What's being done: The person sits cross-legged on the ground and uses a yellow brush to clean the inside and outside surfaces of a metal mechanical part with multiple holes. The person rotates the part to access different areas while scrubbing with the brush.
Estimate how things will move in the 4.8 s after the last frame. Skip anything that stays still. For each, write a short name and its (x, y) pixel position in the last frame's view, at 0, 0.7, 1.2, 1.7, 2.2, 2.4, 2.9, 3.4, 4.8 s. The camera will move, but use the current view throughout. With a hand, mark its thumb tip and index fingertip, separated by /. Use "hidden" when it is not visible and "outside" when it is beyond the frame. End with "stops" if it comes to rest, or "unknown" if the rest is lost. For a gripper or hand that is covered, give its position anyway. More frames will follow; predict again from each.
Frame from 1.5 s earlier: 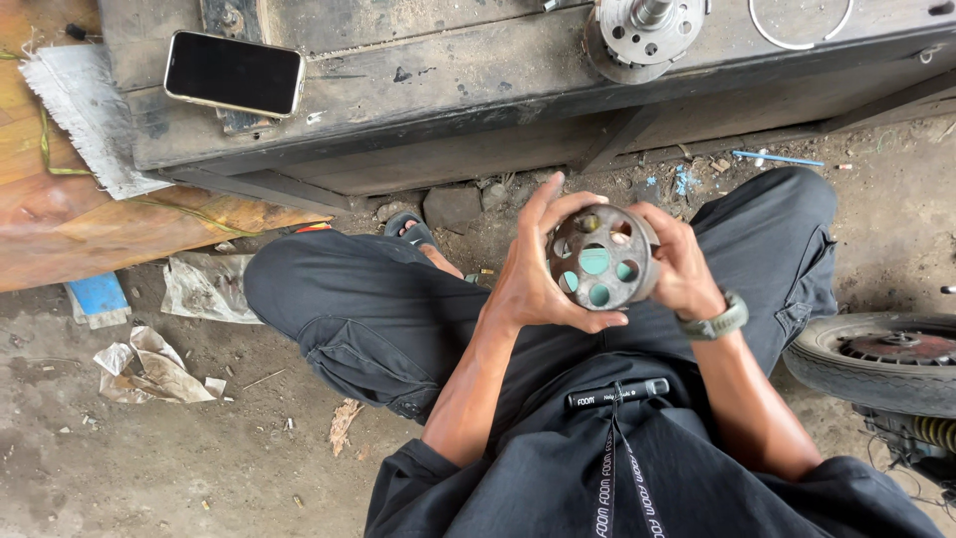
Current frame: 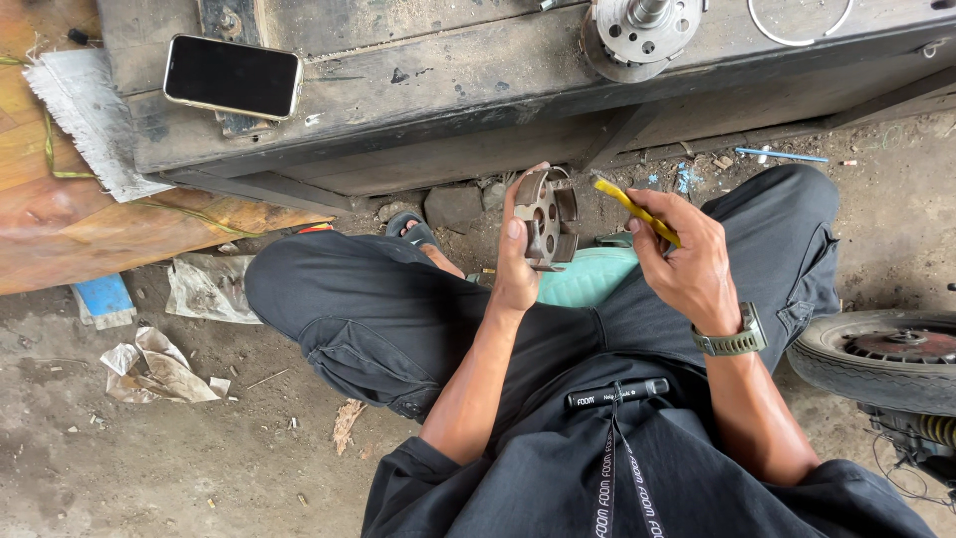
yellow-handled brush: (639, 212) (600, 236) (590, 226) (592, 219) (590, 234) (591, 228) (586, 245) (587, 249) (592, 243)
left hand: (515, 220)/(541, 166) (556, 226)/(549, 173) (533, 216)/(551, 174) (541, 219)/(555, 183) (544, 218)/(557, 184) (545, 220)/(559, 187) (545, 219)/(558, 189) (547, 222)/(559, 195) (545, 220)/(557, 201)
right hand: (638, 218)/(629, 194) (610, 246)/(617, 250) (600, 242)/(615, 245) (608, 234)/(626, 237) (600, 252)/(616, 251) (602, 245)/(619, 248) (600, 256)/(616, 261) (605, 262)/(620, 263) (608, 256)/(626, 261)

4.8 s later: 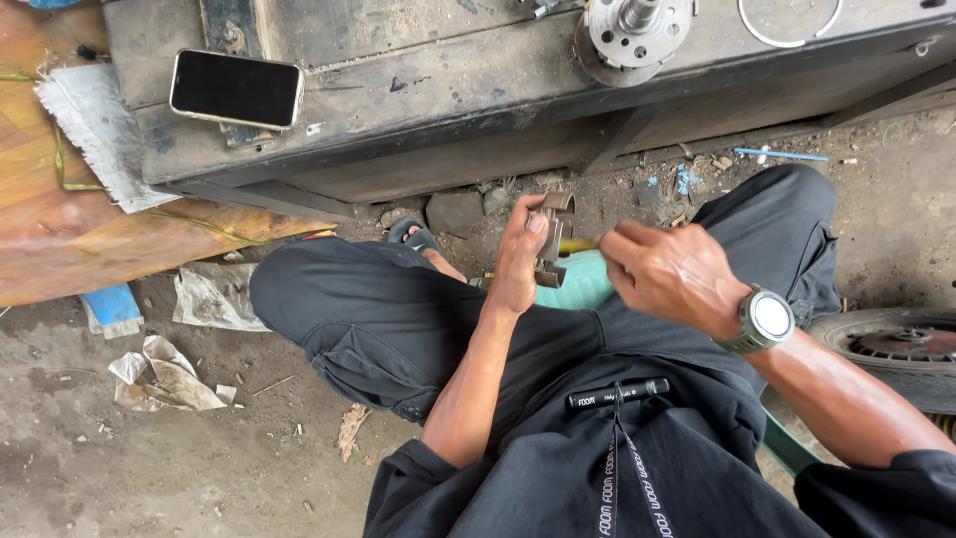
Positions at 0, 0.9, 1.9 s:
left hand: (543, 223)/(555, 204) (531, 207)/(578, 206) (533, 213)/(577, 220)
right hand: (606, 258)/(624, 263) (615, 242)/(632, 253) (617, 239)/(629, 252)

